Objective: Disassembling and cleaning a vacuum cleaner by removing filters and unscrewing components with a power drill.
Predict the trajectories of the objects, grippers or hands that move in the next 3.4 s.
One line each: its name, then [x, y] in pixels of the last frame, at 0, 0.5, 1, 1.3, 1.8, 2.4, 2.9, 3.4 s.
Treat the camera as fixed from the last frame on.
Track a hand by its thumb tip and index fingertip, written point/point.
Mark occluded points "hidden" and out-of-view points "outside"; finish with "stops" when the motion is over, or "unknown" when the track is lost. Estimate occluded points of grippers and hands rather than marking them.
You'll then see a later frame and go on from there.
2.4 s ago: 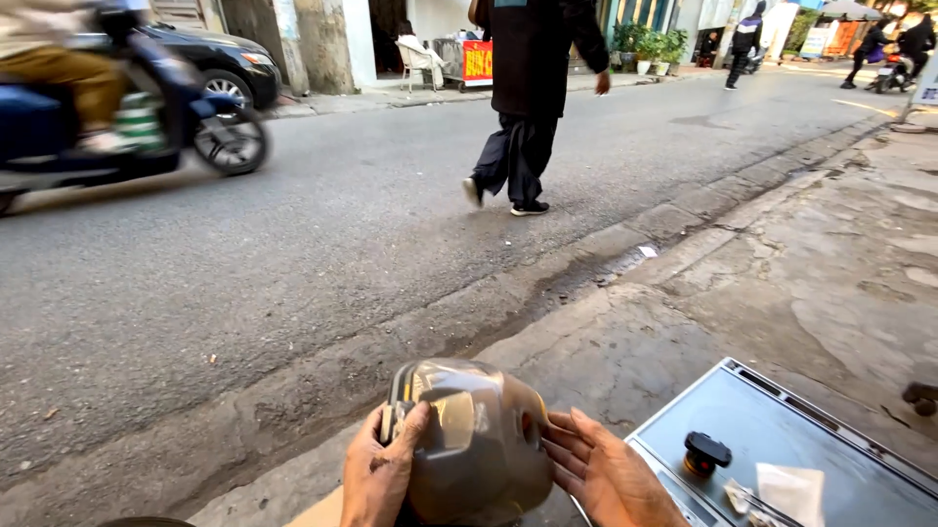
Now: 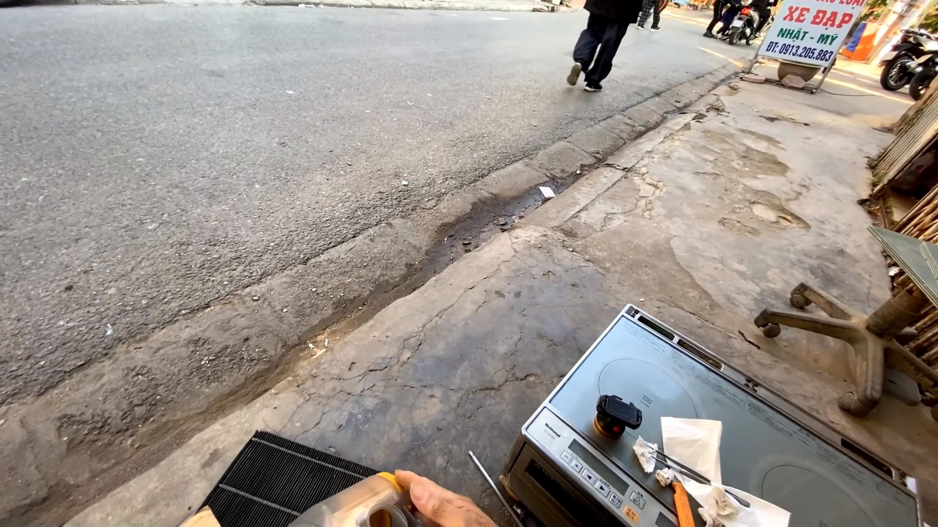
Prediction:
translucent gray dust bin: [359, 509] outside outside outside outside outside outside outside

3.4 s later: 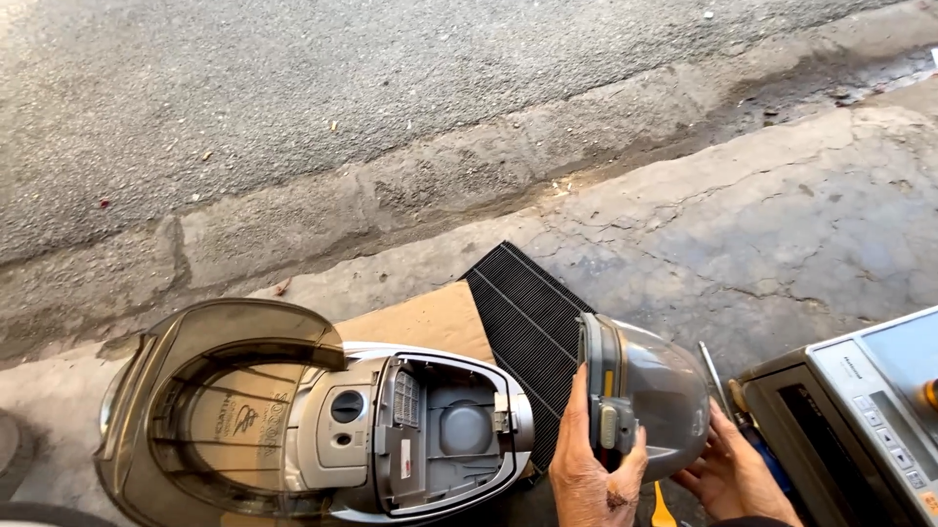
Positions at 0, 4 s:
left hand: [638, 435]/[580, 365] [569, 437]/[560, 404]

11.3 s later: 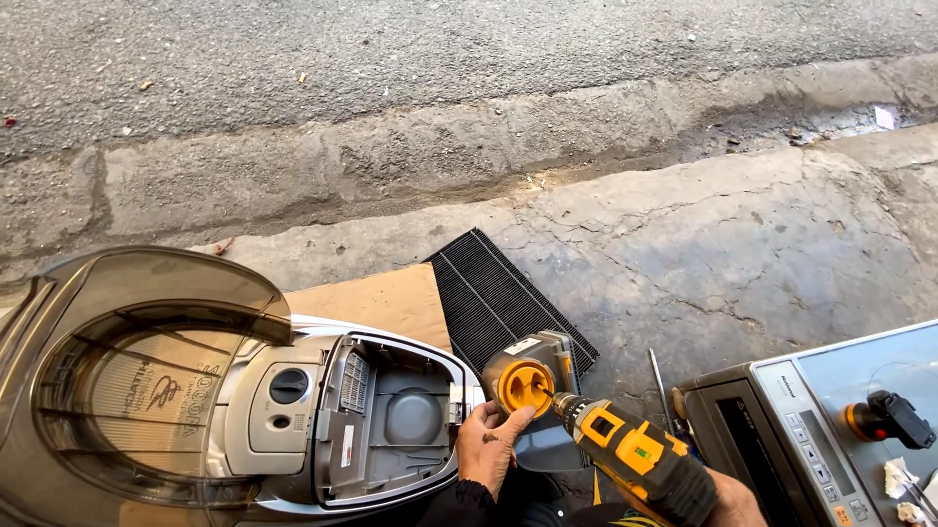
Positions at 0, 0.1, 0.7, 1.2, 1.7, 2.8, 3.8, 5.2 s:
yellow and black power drill: [640, 455] [645, 447] [663, 435] [634, 444] [635, 435] [634, 431] [636, 432] [622, 426]
right hand: [628, 507]/[640, 446] [626, 496]/[641, 445] [650, 455]/[649, 410] [626, 485]/[606, 407] [643, 471]/[615, 398] [608, 476]/[608, 431] [608, 473]/[630, 441] [593, 465]/[603, 426]

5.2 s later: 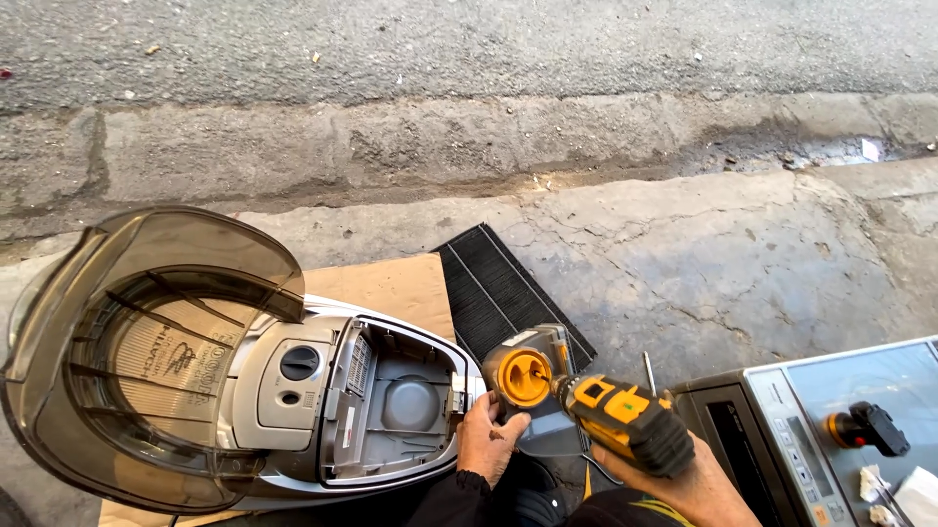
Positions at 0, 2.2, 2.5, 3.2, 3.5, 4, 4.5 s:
yellow and black power drill: [626, 422] hidden hidden [616, 442] [610, 444] [575, 441] [593, 427]

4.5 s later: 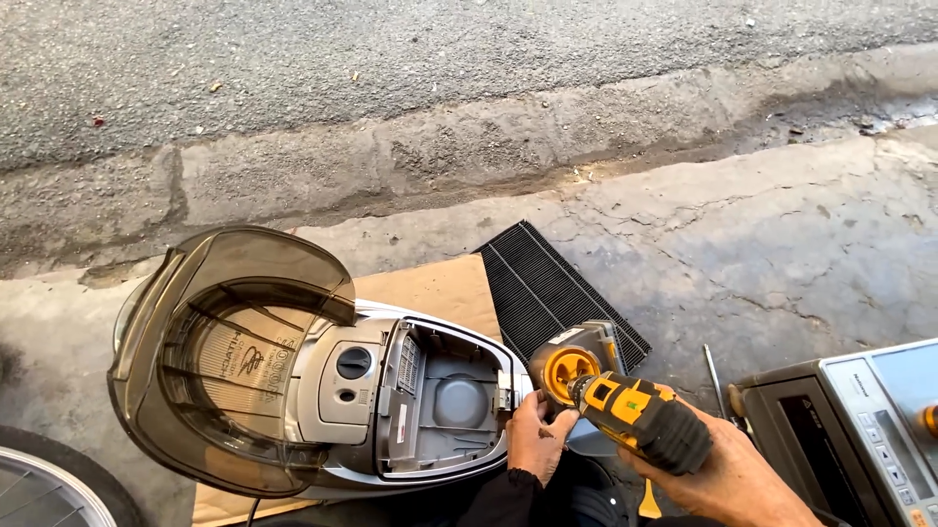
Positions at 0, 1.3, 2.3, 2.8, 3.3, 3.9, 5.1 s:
gray filter assembly with orange cap: [577, 375] [577, 375] [578, 386] [558, 389] [582, 388] [574, 363] [577, 372]
left hand: [574, 412]/[560, 394] [570, 412]/[553, 392] [562, 411]/[552, 397] [549, 409]/[532, 401] [567, 412]/[552, 391] [571, 406]/[561, 387] [570, 411]/[560, 389]

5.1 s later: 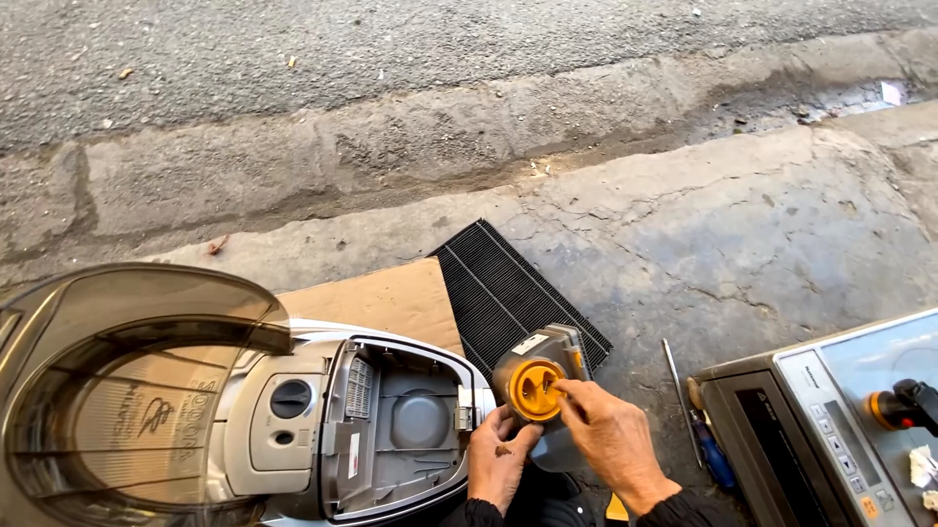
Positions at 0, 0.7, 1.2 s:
right hand: [562, 405]/[557, 384] [550, 394]/[547, 390] [717, 397]/[714, 398]

